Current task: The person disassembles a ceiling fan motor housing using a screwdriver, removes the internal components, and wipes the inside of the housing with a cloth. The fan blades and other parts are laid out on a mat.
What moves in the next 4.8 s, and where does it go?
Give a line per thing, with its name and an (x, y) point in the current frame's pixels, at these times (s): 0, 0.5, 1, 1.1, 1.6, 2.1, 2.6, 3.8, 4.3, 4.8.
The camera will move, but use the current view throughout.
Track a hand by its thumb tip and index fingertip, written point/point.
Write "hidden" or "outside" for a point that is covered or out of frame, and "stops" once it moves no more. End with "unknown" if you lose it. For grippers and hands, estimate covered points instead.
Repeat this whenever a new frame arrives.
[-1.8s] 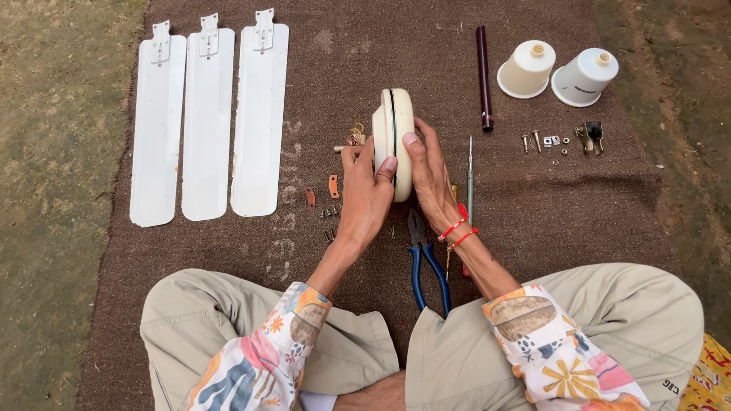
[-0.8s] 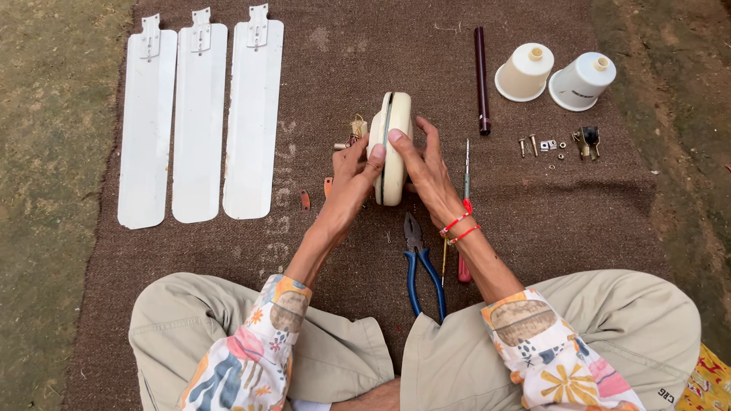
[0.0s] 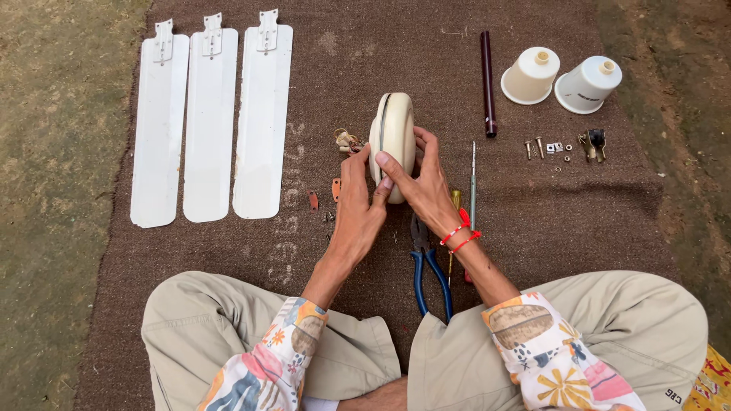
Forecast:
fan motor body with copper windings: (376, 142) (385, 148) (385, 152) (383, 153) (386, 155) (385, 125) (386, 142) (383, 143) (371, 147) (386, 145)
round cream motor cover: (397, 145) (404, 149) (405, 153) (404, 155) (405, 160) (410, 124) (409, 146) (403, 148) (391, 150) (407, 149)
left hand: (388, 175)/(368, 145) (390, 132)/(380, 112) (394, 140)/(380, 113) (394, 146)/(376, 118) (396, 155)/(379, 123) (399, 159)/(381, 108) (388, 144)/(376, 125) (390, 132)/(382, 123) (384, 148)/(364, 132) (398, 160)/(377, 135)
right hand: (384, 161)/(415, 126) (395, 160)/(415, 117) (400, 162)/(415, 123) (402, 159)/(417, 123) (386, 176)/(415, 120) (386, 170)/(422, 103) (403, 151)/(421, 144) (407, 149)/(408, 125) (403, 152)/(408, 129) (406, 143)/(420, 126)

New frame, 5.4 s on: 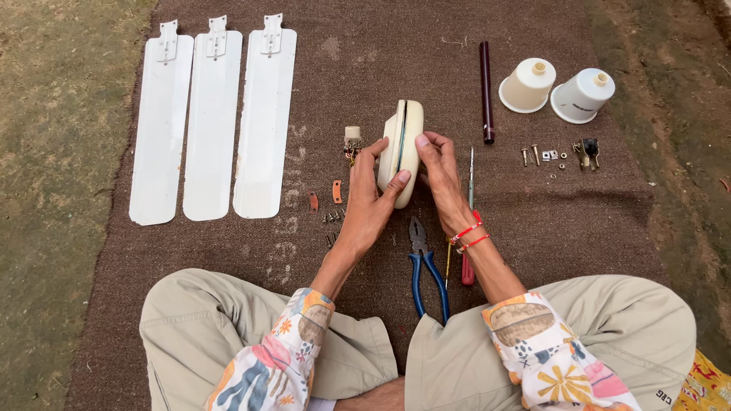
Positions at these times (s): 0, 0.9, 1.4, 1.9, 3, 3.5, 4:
fan motor body with copper windings: (391, 151) (402, 133) (404, 148) (395, 154) stops
round cream motor cover: (411, 154) (422, 135) (430, 147) (414, 156) stops
yellow-handled screwdriver: (449, 250) (449, 250) (449, 250) (449, 250) (476, 129) (486, 128) (484, 127)
left hand: (409, 172)/(387, 143) (412, 159)/(401, 119) (426, 177)/(404, 132) (426, 179)/(407, 114) stops
right hand: (424, 143)/(424, 136) (421, 148)/(428, 123) (423, 142)/(432, 142) (445, 157)/(455, 151) (475, 118)/(515, 85) (504, 115)/(533, 95) (495, 114)/(522, 91)

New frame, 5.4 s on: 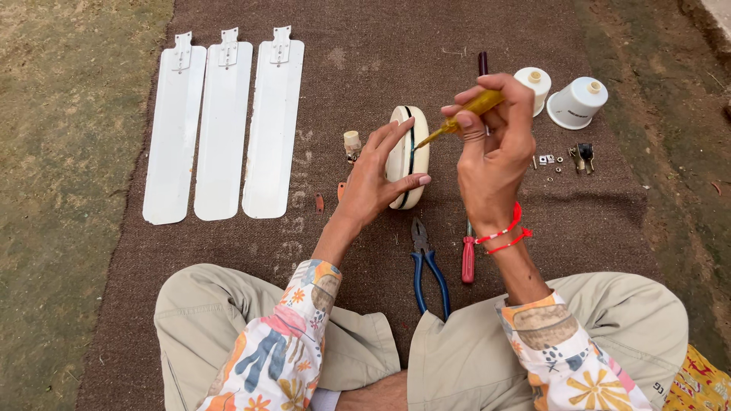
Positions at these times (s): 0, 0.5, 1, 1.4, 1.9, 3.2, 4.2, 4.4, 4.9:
fan motor body with copper windings: (399, 156) (397, 159) (376, 167) (361, 175) (389, 148) (384, 164) (395, 160) (392, 163) (394, 155)
round cream motor cover: (420, 158) (420, 159) (395, 165) (381, 176) (406, 154) (400, 170) (419, 163) (414, 166) (418, 159)
yellow-handled screwdriver: (459, 119) (465, 117) (445, 197) (412, 206) (422, 183) (444, 212) hidden hidden hidden
left hand: (429, 184)/(409, 120) (429, 191)/(410, 124) (400, 179)/(383, 146) (371, 150)/(356, 128) (395, 147)/(388, 114) (384, 164)/(384, 142) (388, 170)/(386, 171) (389, 165)/(388, 165) (394, 172)/(391, 154)
right hand: (461, 110)/(475, 88) (482, 105)/(512, 89) (418, 142)/(433, 158) (381, 174)/(405, 182) (404, 169)/(423, 158) (437, 165)/(458, 164) (410, 160)/(413, 145) (403, 167)/(409, 144) (431, 156)/(414, 140)

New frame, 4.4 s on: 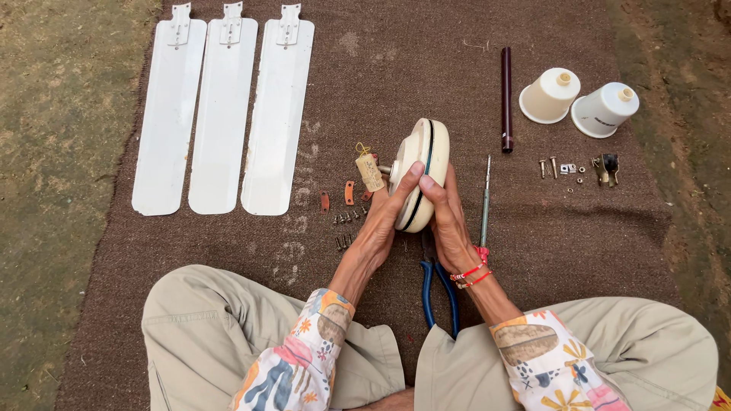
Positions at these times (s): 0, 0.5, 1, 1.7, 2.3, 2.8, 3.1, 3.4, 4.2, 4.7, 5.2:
fan motor body with copper windings: (411, 171) (417, 165) (416, 168) (375, 172) (397, 178) (385, 175) (380, 168) (375, 166) (349, 163) (348, 162) (364, 169)
round cream motor cover: (435, 177) (443, 171) (441, 174) (410, 173) (418, 183) (438, 164) (456, 160) (452, 161) (430, 154) (432, 124) (427, 120)
left hand: (412, 176)/(401, 170) (420, 187)/(410, 161) (412, 186)/(411, 167) (361, 173)/(403, 166) (384, 185)/(409, 190) (355, 179)/(387, 169) (343, 178)/(377, 165) (330, 177)/(370, 161) (298, 179)/(342, 155) (296, 179)/(337, 155) (314, 181)/(355, 163)
right hand: (428, 181)/(430, 151) (465, 174)/(436, 147) (441, 181)/(441, 145) (385, 221)/(437, 120) (413, 184)/(445, 139) (424, 186)/(471, 116) (477, 159)/(468, 141) (499, 152)/(466, 134) (478, 156)/(478, 142) (462, 162)/(473, 138) (449, 157)/(439, 149)

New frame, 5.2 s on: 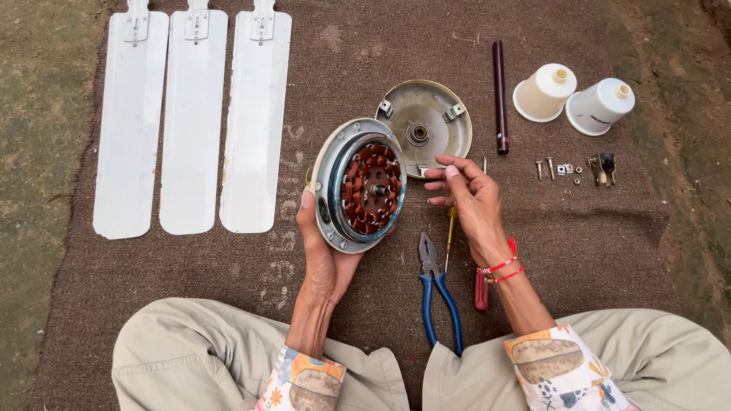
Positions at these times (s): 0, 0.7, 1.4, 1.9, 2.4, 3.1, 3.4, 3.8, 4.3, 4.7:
fan motor body with copper windings: (360, 185) (416, 221) (382, 198) (349, 194) (348, 168) (339, 167) (340, 167) (342, 167) (345, 166) (362, 177)
left hand: (305, 204)/(347, 175) (377, 224)/(409, 214) (331, 176)/(368, 183) (279, 159)/(336, 166) (272, 159)/(339, 149) (268, 162)/(335, 149) (270, 161)/(338, 150) (270, 160)/(340, 154) (269, 164)/(332, 151) (310, 183)/(346, 166)
right hand: (450, 168)/(438, 157) (477, 174)/(445, 191) (448, 172)/(420, 172) (408, 177)/(392, 170) (419, 156)/(413, 135) (397, 170)/(404, 137) (396, 170)/(405, 137) (352, 223)/(406, 135) (351, 235)/(413, 140) (340, 239)/(400, 129)

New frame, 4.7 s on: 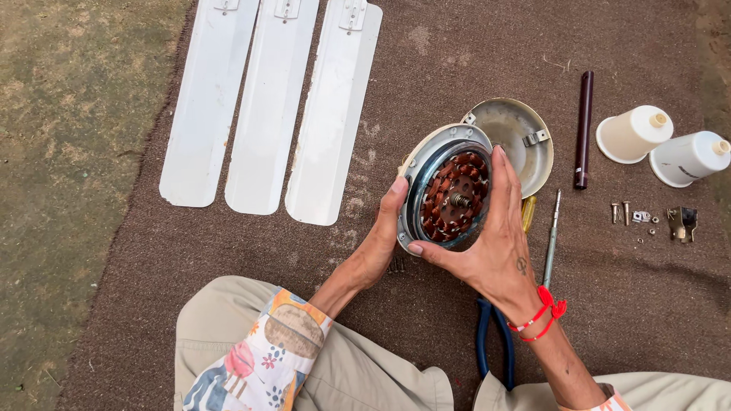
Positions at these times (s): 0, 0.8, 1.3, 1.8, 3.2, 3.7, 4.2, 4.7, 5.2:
fan motor body with copper windings: (447, 191) (452, 197) (455, 199) (441, 181) (443, 174) (460, 178) (471, 179) (505, 168) (430, 164)
left hand: (399, 190)/(418, 175) (409, 200)/(414, 169) (415, 201)/(425, 174) (387, 175)/(417, 165) (387, 171)/(422, 161) (401, 172)/(426, 159) (418, 180)/(445, 162) (399, 177)/(407, 173) (369, 154)/(398, 168)
right hand: (412, 251)/(501, 150) (418, 247)/(492, 147) (418, 249)/(496, 147) (437, 222)/(520, 144) (483, 212)/(463, 207) (480, 221)/(470, 211) (475, 221)/(467, 214) (499, 211)/(491, 204) (472, 191)/(457, 190)

